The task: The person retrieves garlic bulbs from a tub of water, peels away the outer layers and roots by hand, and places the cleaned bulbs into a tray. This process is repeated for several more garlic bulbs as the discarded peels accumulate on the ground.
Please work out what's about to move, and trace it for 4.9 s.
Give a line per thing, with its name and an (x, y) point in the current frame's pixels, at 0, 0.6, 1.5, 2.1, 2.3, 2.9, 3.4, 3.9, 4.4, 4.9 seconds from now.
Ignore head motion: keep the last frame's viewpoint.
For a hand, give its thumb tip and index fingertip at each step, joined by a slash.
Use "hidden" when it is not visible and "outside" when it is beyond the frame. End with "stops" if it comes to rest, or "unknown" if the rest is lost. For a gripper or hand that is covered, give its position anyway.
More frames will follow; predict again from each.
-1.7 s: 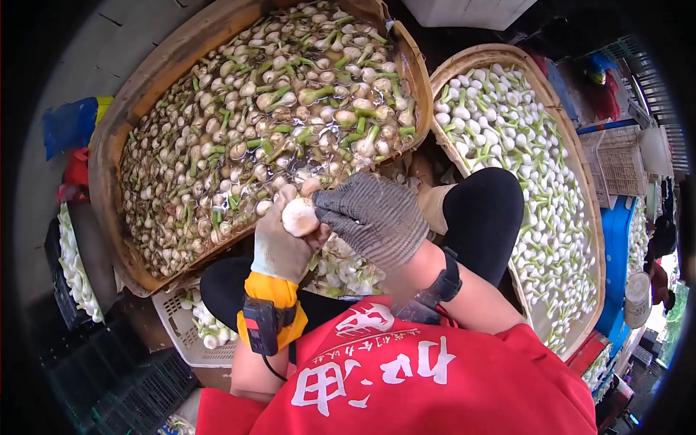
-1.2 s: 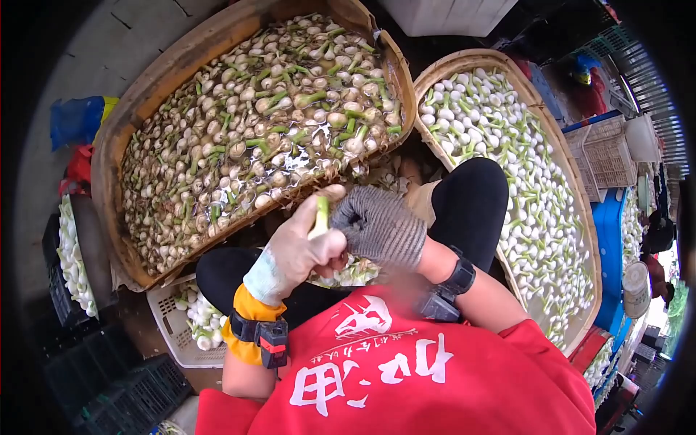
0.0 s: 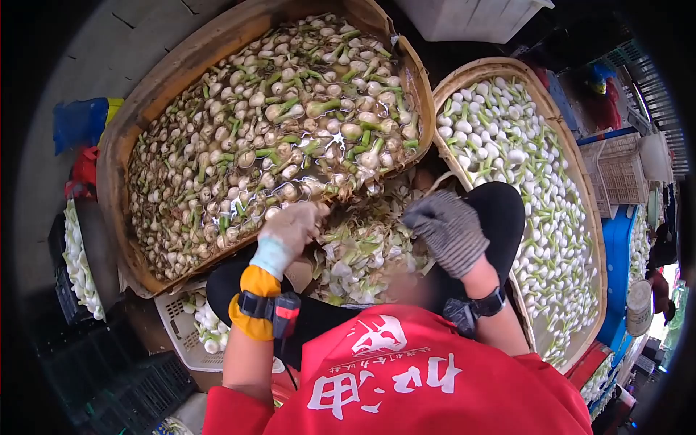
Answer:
garlic bulb with green stem: hidden (313, 181) (339, 283) (360, 301) (358, 292) (381, 246) (353, 237) (344, 271) (332, 262) (329, 261)
left hand: (316, 213)/(321, 217) (321, 162)/(332, 171) (326, 244)/(351, 267) (349, 290)/(362, 278) (342, 275)/(352, 263) (338, 290)/(345, 288) (341, 247)/(358, 218) (351, 289)/(358, 249) (352, 277)/(310, 255) (341, 286)/(316, 245)
right hand: (406, 227)/(413, 217) (375, 247)/(372, 240) (361, 244)/(361, 237) (344, 279)/(360, 256) (350, 279)/(361, 255) (394, 228)/(384, 215) (377, 214)/(396, 202) (367, 237)/(371, 226) (359, 284)/(351, 271) (383, 243)/(393, 232)

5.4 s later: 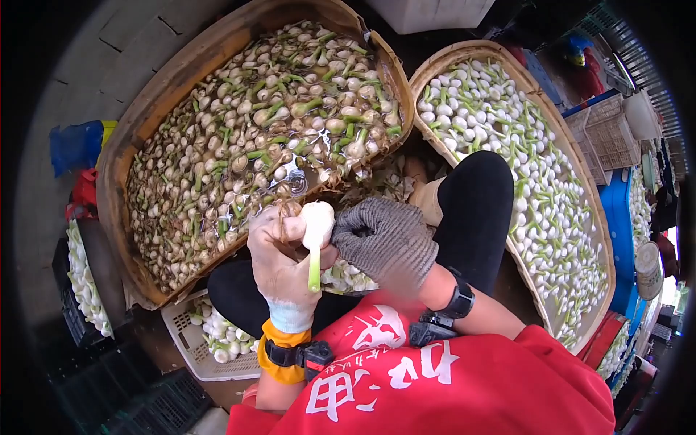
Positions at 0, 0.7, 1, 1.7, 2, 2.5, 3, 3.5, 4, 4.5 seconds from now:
garlic bulb with green stem: (316, 225) (319, 229) (302, 203) hidden hidden hidden hidden hidden hidden hidden
garlic bulb with green stem: hidden hidden hidden hidden (291, 157) (300, 188) (318, 239) (344, 262) (367, 259) (383, 195)
left hand: (325, 244)/(286, 224) (304, 235)/(309, 186) (283, 191)/(295, 172) (301, 148)/(293, 157) (279, 132)/(303, 145) (307, 180)/(317, 193) (289, 214)/(331, 226) (339, 236)/(357, 255) (349, 230)/(375, 242) (341, 201)/(310, 182)
right hand: (337, 239)/(340, 229) (324, 241)/(329, 227) (357, 215)/(352, 205) (352, 227)/(360, 229) (344, 209)/(342, 208) (332, 220)/(340, 214) (344, 177)/(349, 174) (328, 226)/(331, 217) (366, 240)/(357, 233) (408, 186)/(401, 183)

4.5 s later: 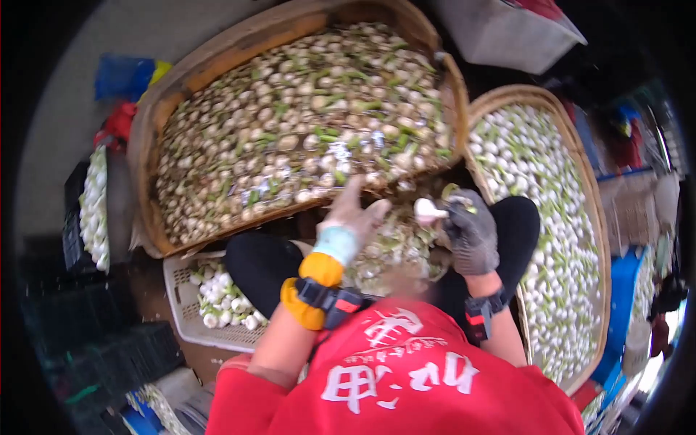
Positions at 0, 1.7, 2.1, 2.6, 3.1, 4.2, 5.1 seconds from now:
garlic bulb with green stem: hidden (334, 156) (347, 197) (367, 245) (374, 260) hidden hidden
garlic bulb with green stem: hidden hidden hidden hidden hidden (329, 168) (361, 197)
left hand: (384, 206)/(358, 179) (335, 137)/(344, 144) (322, 171)/(353, 174) (350, 211)/(383, 214) (371, 235)/(389, 237) (335, 151)/(325, 162) (334, 175)/(360, 181)
right hand: (453, 209)/(448, 204) (395, 228)/(395, 222) (376, 197)/(378, 194) (410, 191)/(415, 191) (398, 216)/(395, 213) (386, 244)/(394, 243) (385, 201)/(380, 185)

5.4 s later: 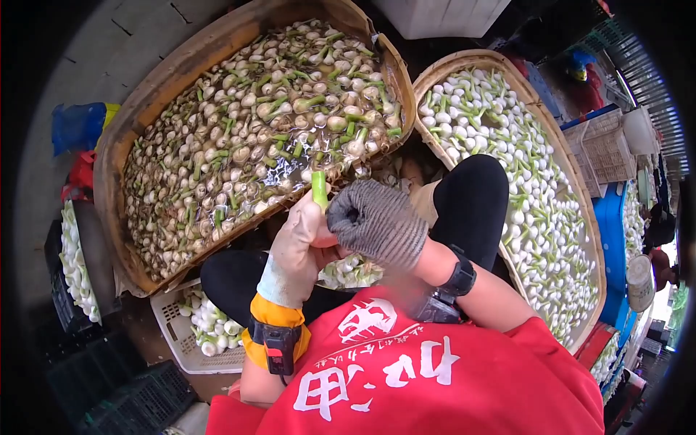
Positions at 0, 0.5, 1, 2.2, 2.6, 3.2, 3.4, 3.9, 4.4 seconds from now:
garlic bulb with green stem: (323, 223) (337, 252) (377, 228) hidden hidden hidden hidden hidden hidden
garlic bulb with green stem: hidden hidden hidden hidden hidden (314, 184) (323, 191) (329, 239) (346, 250)
left hand: (308, 203)/(331, 192) (325, 227)/(343, 209) (271, 217)/(289, 209) (189, 195)/(204, 192) (320, 179)/(312, 177) (282, 165)/(319, 172) (306, 176)/(325, 183) (317, 215)/(344, 210) (332, 236)/(339, 236)
right hand: (336, 218)/(342, 210) (362, 200)/(363, 195) (383, 202)/(382, 200) (342, 236)/(346, 220) (365, 220)/(367, 208) (334, 186)/(331, 176) (339, 204)/(344, 198) (357, 179)/(362, 179) (325, 220)/(350, 207)

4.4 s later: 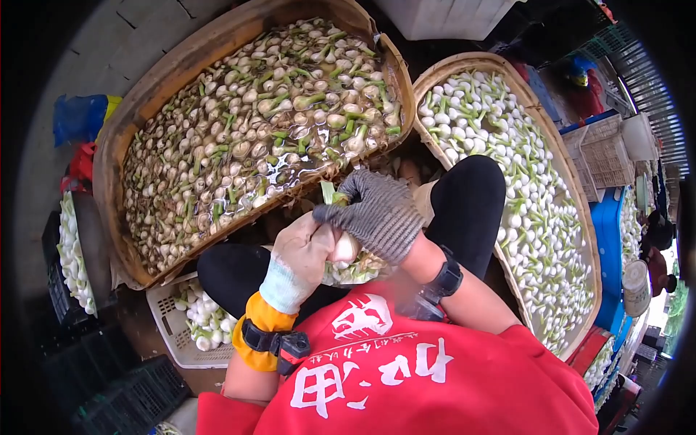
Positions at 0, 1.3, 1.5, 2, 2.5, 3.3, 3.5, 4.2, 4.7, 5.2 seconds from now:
garlic bulb with green stem: hidden hidden (298, 152) (310, 187) (305, 193) (330, 228) (341, 234) (348, 201) (478, 123) hidden
left hand: (330, 230)/(336, 230) (302, 160)/(297, 159) (290, 132)/(308, 152) (291, 170)/(312, 177) (281, 188)/(288, 170) (322, 211)/(341, 220) (333, 213)/(346, 216) (307, 198)/(319, 193) (283, 205)/(294, 198) (282, 147)/(287, 159)
right hand: (323, 213)/(348, 202) (356, 224)/(352, 205) (353, 203)/(349, 194) (326, 198)/(327, 192) (326, 212)/(332, 208) (343, 191)/(344, 187) (345, 201)/(345, 199) (329, 229)/(338, 195) (493, 127)/(452, 105) (358, 257)/(359, 245)

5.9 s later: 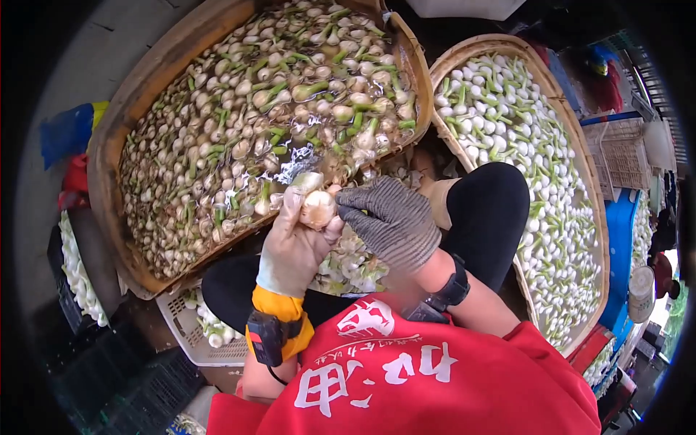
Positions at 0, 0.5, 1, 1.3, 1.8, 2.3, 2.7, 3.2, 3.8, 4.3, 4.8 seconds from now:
garlic bulb with green stem: (318, 209) (326, 266) (329, 303) (344, 296) (352, 280) (361, 251) hidden hidden hidden hidden hidden
garlic bulb with green stem: hidden hidden hidden hidden hidden hidden hidden hidden hidden (353, 168) (310, 244)
left hand: (287, 192)/(314, 178) (302, 251)/(339, 232) (312, 282)/(349, 274) (339, 276)/(357, 276) (327, 256)/(328, 249) (241, 227)/(263, 221) (333, 265)/(334, 247) (289, 204)/(293, 194) (356, 116)/(340, 120) (349, 179)/(341, 144) (272, 237)/(312, 225)
right hand: (348, 218)/(345, 200) (345, 263)/(352, 255) (369, 222)/(370, 209) (335, 272)/(350, 258) (341, 258)/(355, 238) (387, 258)/(398, 249) (521, 138)/(527, 137) (461, 118)/(468, 112) (416, 219)/(414, 195) (353, 200)/(368, 150) (342, 260)/(330, 229)

